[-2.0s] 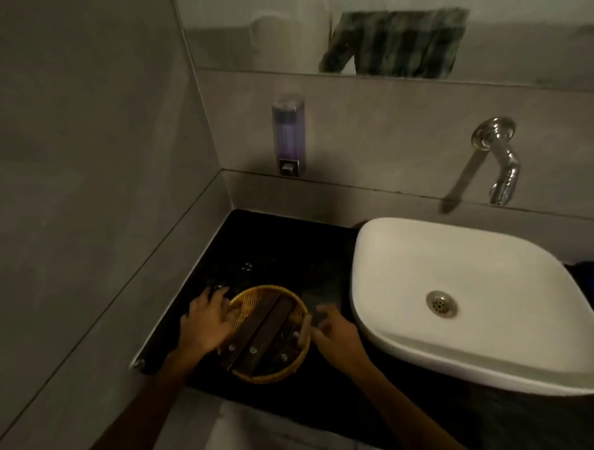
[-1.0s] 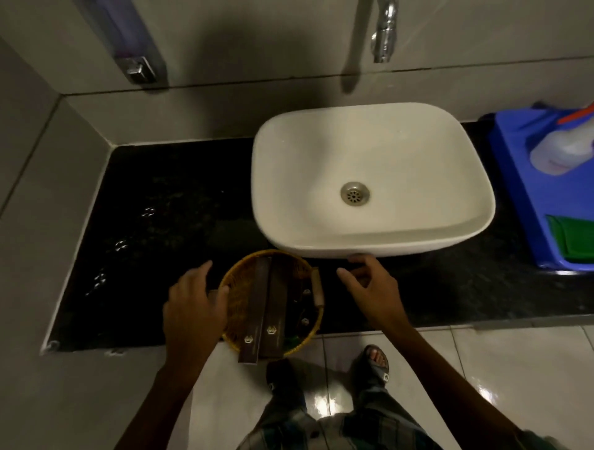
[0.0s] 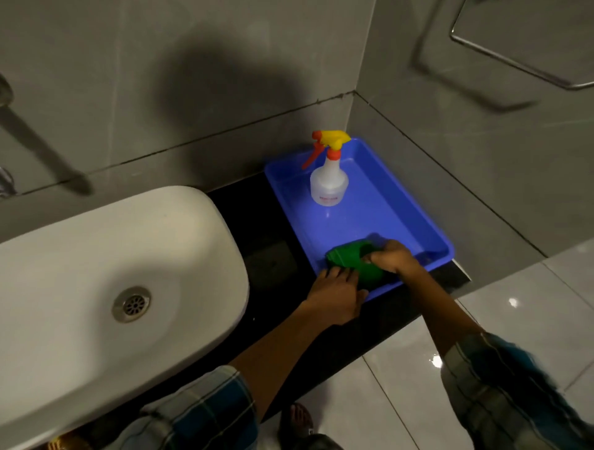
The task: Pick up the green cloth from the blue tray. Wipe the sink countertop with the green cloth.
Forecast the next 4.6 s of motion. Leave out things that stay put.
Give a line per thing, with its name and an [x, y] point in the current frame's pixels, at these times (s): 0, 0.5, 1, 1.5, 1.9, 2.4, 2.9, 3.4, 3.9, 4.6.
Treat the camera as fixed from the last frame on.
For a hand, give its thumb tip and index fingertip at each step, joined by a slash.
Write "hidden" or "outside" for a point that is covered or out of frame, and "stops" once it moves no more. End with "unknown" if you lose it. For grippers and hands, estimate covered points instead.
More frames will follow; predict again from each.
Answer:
folded green cloth: [356, 262] [345, 247] outside outside outside outside outside outside outside outside
left hand: [361, 290]/[352, 269] [313, 258]/[289, 236] outside outside outside outside outside outside outside outside
right hand: [363, 260]/[379, 252] [352, 240]/[340, 237] outside outside outside outside outside outside outside outside

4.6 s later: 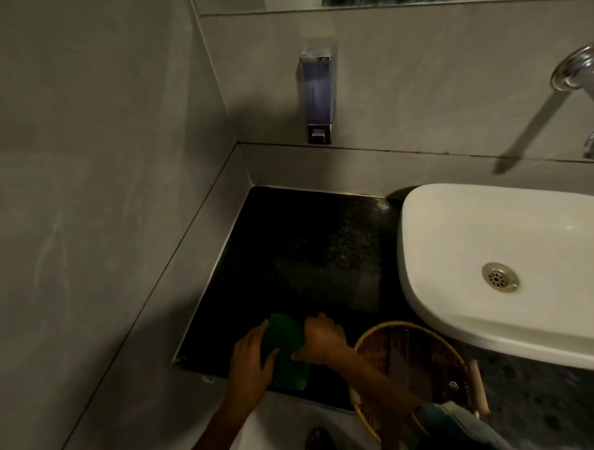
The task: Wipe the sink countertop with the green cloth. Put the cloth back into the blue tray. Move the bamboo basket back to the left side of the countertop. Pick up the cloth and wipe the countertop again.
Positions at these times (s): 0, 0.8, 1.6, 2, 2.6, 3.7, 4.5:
round bamboo basket with toiletries: [411, 379] [411, 379] [411, 379] [411, 379] [411, 379] [408, 391] [304, 329]
folded green cloth: [284, 351] outside outside outside [423, 254] [315, 254] [315, 254]
left hand: [275, 349]/[264, 322] outside outside outside [423, 273]/[415, 243] [368, 370]/[355, 337] [263, 298]/[262, 283]
right hand: [292, 357]/[305, 325] outside outside outside [448, 267]/[441, 249] [467, 380]/[467, 372] [346, 280]/[355, 275]

